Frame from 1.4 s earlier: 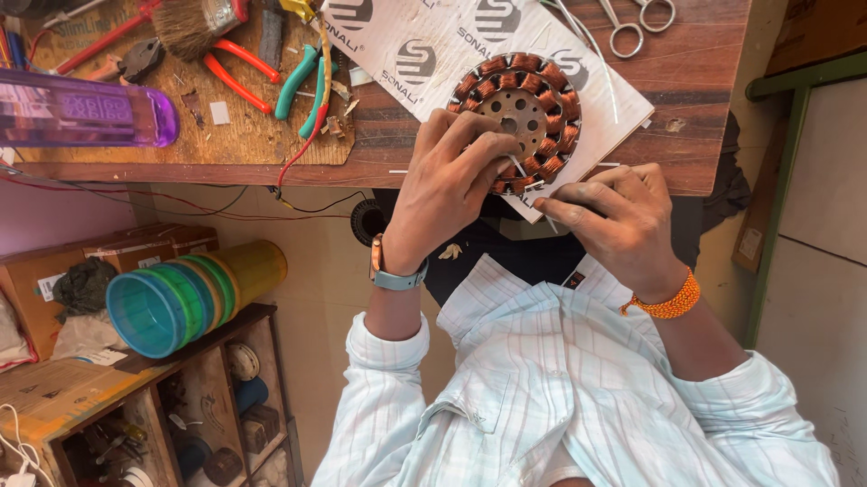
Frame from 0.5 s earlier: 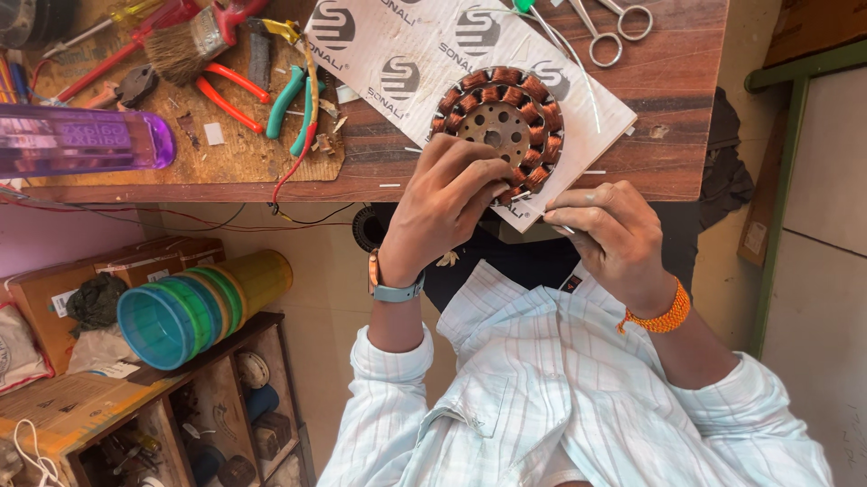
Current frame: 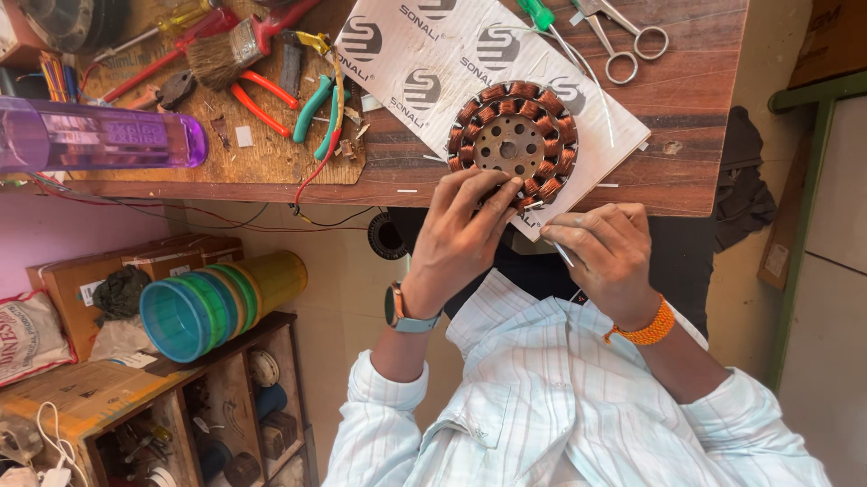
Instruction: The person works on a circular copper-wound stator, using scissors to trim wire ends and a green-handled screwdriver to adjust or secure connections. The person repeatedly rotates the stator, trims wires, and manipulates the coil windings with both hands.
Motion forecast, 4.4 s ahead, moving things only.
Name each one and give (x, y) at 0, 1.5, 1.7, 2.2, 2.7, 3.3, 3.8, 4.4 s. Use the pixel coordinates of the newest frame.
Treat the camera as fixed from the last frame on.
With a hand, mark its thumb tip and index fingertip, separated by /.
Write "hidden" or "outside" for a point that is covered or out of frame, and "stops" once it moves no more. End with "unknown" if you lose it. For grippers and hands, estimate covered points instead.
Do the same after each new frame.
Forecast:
thin white insulation sleeve: (562, 253) (575, 241) (573, 241) (571, 217) (573, 217) (567, 243) (573, 236) hidden
left hand: (512, 212)/(517, 179) (498, 205)/(524, 183) (507, 199)/(526, 178) (522, 202)/(533, 185) (528, 200)/(530, 189) (529, 199)/(533, 186) (528, 222)/(536, 183) (533, 210)/(535, 181)
right hand: (546, 235)/(549, 230) (548, 222)/(558, 219) (546, 222)/(557, 220) (551, 209)/(562, 206) (553, 207)/(567, 207) (550, 233)/(560, 231) stops

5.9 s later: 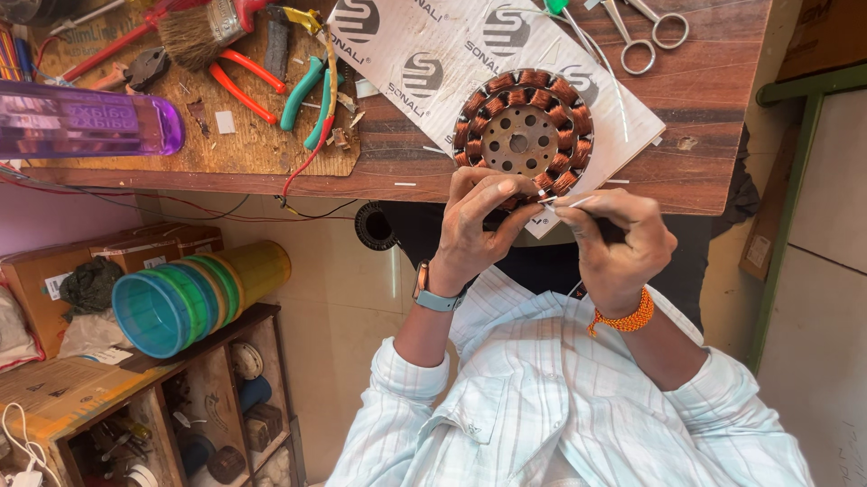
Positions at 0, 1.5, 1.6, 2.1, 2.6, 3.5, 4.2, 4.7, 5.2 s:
thin white insulation sleeve: (578, 203) (554, 208) (553, 208) (551, 209) (550, 208) (539, 193) (547, 201) (538, 177) (528, 165)
right hand: (560, 207)/(589, 201) (547, 225)/(570, 219) (546, 224)/(570, 220) (545, 222)/(566, 219) (545, 221)/(565, 218) (537, 212)/(552, 207) (542, 185)/(550, 167) (527, 147)/(533, 142) (514, 126)/(531, 117)

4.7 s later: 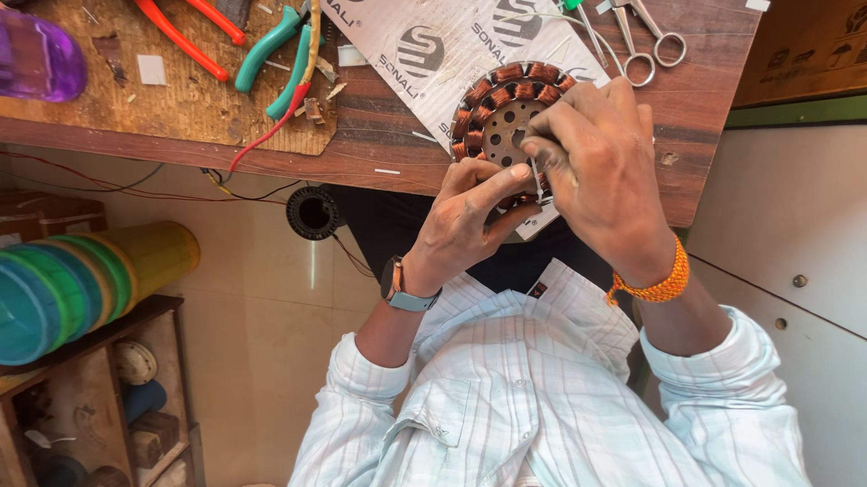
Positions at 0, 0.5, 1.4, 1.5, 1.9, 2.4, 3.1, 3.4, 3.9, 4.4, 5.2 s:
thin white insulation sleeve: (536, 177) (530, 164) (526, 145) (526, 146) (527, 149) (525, 150) (526, 152) (526, 152) (527, 152) (533, 147) (523, 146)
left hand: (536, 213)/(522, 165) (539, 211)/(512, 166) (527, 197)/(529, 178) (528, 198)/(529, 179) (529, 199)/(527, 182) (532, 198)/(525, 186) (527, 200)/(492, 169) (530, 201)/(506, 174) (533, 200)/(526, 178) (532, 194)/(528, 174) (533, 195)/(533, 180)
right hand: (529, 145)/(537, 140) (522, 121)/(540, 114) (563, 194)/(564, 179) (562, 194)/(562, 180) (561, 194)/(560, 182) (556, 196)/(555, 183) (556, 199)/(558, 181) (555, 200)/(557, 182) (549, 209)/(552, 183) (549, 213)/(552, 182) (558, 212)/(549, 182)

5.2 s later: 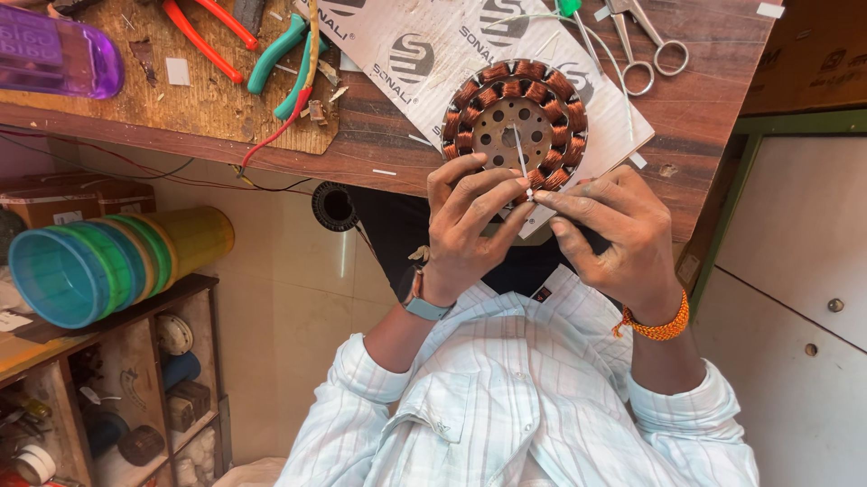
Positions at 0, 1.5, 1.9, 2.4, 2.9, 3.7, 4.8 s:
copper-wound circular stator: (513, 133) (508, 136) (510, 136) (506, 133) (512, 134) (493, 120) (504, 125)
thin white insulation sleeve: (520, 157) (538, 150) (533, 160) (523, 152) (531, 157) (507, 143) (515, 150)
left hand: (530, 205)/(529, 190) (528, 206)/(525, 186) (520, 218)/(510, 184) (523, 212)/(517, 197) (526, 216)/(519, 195) (498, 203)/(487, 181) (506, 205)/(496, 181)
right hand: (554, 223)/(544, 193) (535, 159)/(552, 154) (536, 173)/(539, 143) (537, 161)/(529, 130) (547, 185)/(555, 156) (551, 160)/(556, 140) (525, 225)/(540, 173)

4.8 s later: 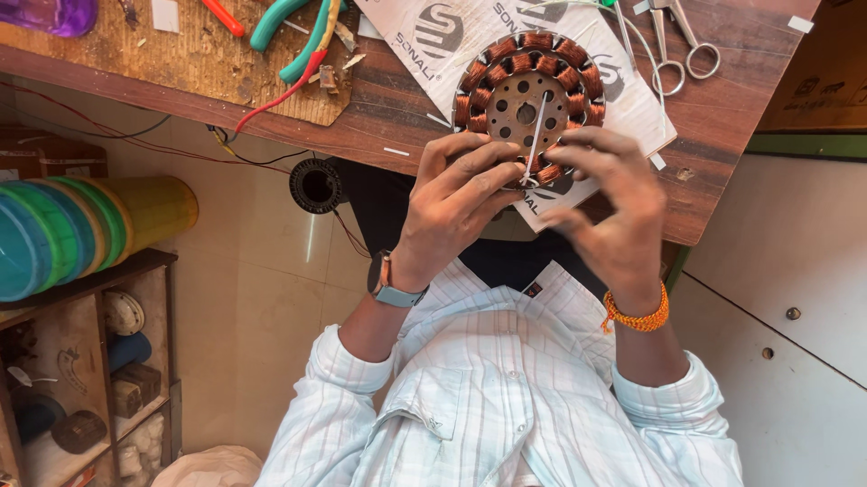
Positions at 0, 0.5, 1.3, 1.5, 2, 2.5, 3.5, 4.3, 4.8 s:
copper-wound circular stator: (528, 108) (527, 105) (532, 108) (528, 108) (517, 111) (504, 109) (540, 95) (535, 102) (525, 106)
thin white insulation sleeve: (535, 137) (536, 127) (539, 134) (539, 134) (529, 134) (523, 134) (524, 190) (537, 192) (551, 195)
left hand: (519, 193)/(516, 166) (524, 191)/(519, 163) (529, 199)/(504, 130) (529, 194)/(491, 134) (522, 191)/(472, 140) (526, 179)/(504, 109) (519, 196)/(530, 177) (520, 188)/(518, 164) (512, 187)/(508, 162)
right hand: (542, 214)/(560, 162) (565, 156)/(569, 140) (571, 133)/(576, 115) (556, 136)/(560, 119) (537, 154)/(540, 132) (570, 150)/(579, 132) (580, 173)/(582, 157) (552, 186)/(550, 166) (551, 190)/(550, 169)

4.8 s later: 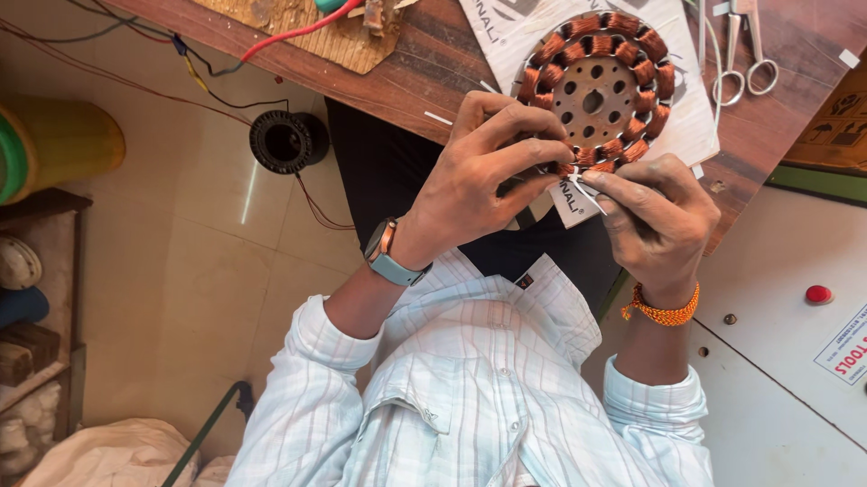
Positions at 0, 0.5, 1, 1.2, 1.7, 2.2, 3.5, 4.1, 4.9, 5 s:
thin white insulation sleeve: (589, 198) (594, 194) (591, 193) (589, 193) (581, 192) (582, 189) (601, 141) (618, 152) (613, 130) (593, 136)
left hand: (558, 184)/(564, 157) (567, 182)/(574, 159) (558, 178)/(566, 156) (562, 179)/(569, 156) (543, 171)/(570, 162) (552, 189)/(569, 152) (558, 175)/(574, 162) (547, 172)/(578, 170) (550, 173)/(575, 151) (553, 150)/(575, 120)
right hand: (590, 192)/(597, 170) (595, 195)/(592, 168) (597, 182)/(610, 168) (595, 185)/(609, 160) (593, 194)/(606, 165) (593, 195)/(607, 165) (572, 148)/(605, 154) (587, 163)/(609, 152) (589, 137)/(612, 122) (604, 126)/(620, 121)

